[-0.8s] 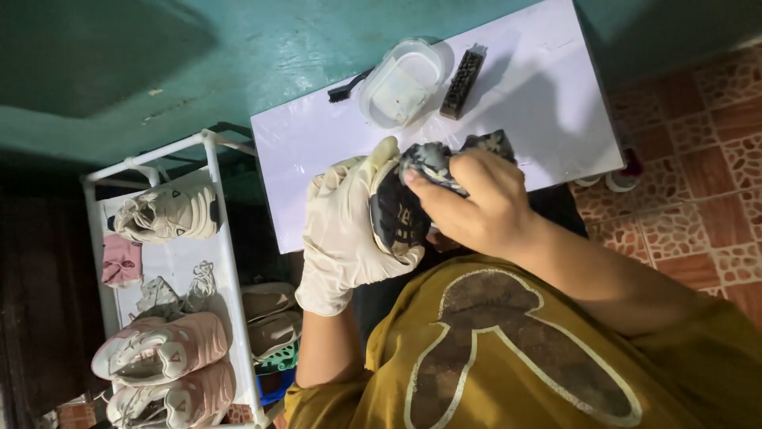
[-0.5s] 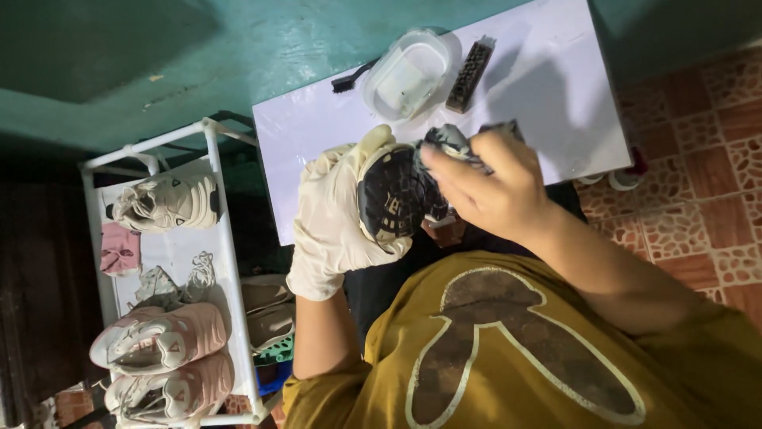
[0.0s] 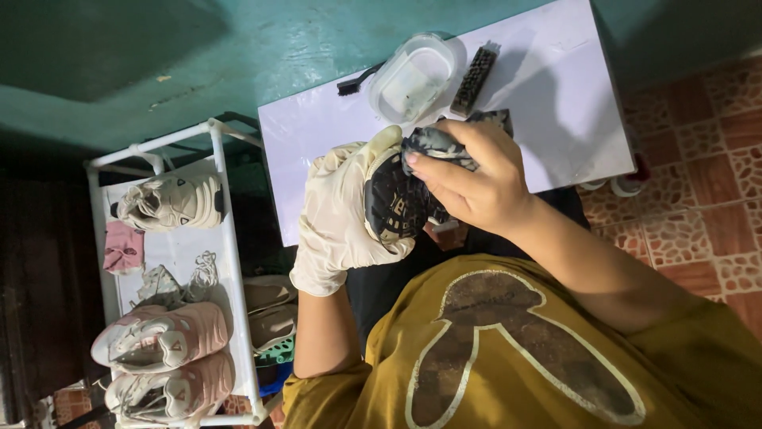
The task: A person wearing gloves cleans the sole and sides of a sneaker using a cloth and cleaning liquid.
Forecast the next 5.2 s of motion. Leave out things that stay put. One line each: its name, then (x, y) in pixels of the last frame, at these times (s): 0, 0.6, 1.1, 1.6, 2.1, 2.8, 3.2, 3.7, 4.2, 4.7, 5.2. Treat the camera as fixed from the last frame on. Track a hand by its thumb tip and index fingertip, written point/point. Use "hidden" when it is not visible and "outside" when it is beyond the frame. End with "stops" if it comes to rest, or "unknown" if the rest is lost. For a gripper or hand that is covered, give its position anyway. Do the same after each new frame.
sneaker with black sole: (396, 198) (397, 196) (403, 189) (394, 180) (400, 180) (387, 174) (391, 170) (397, 168) (403, 170) (405, 163) (404, 160)
dark patterned cloth: (445, 143) (451, 163) (450, 162) (439, 165) (446, 189) (450, 129) (436, 153) (446, 108) (440, 142) (443, 132) (441, 134)
left hand: (423, 253)/(392, 133) (426, 256)/(397, 131) (425, 246)/(400, 124) (384, 241)/(362, 162) (383, 248)/(358, 173) (381, 246)/(356, 171) (380, 245)/(353, 174) (380, 236)/(350, 168) (382, 232)/(353, 165) (384, 229)/(354, 163) (386, 225)/(356, 163)
right hand: (421, 164)/(412, 159) (426, 186)/(413, 189) (426, 165)/(433, 142) (416, 165)/(411, 156) (437, 196)/(432, 191) (406, 187)/(395, 189) (417, 159)/(432, 143) (411, 150)/(419, 161) (425, 139)/(436, 137) (420, 135)/(432, 130) (430, 132)/(436, 129)

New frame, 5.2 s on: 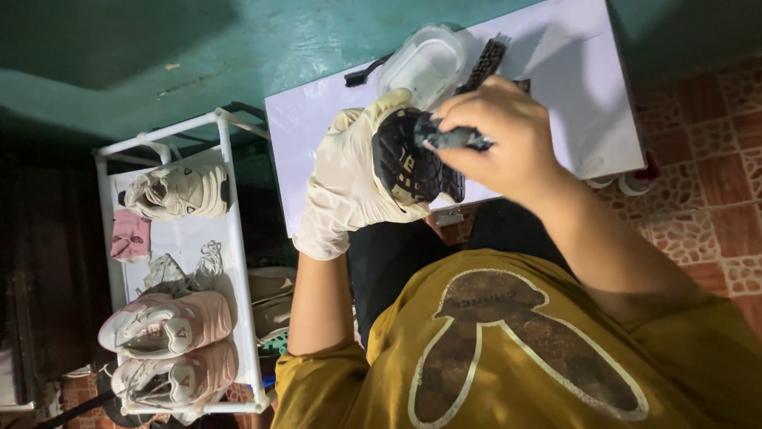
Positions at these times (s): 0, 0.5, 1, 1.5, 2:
dark patterned cloth: (450, 135) (456, 155) (459, 169) (460, 160) (470, 144)
left hand: (391, 224)/(363, 161) (402, 216)/(375, 155) (407, 207)/(381, 147) stops
right hand: (438, 132)/(444, 129) (435, 151)/(444, 146) (436, 171)/(442, 161) (432, 167)/(443, 146) (446, 145)/(461, 120)

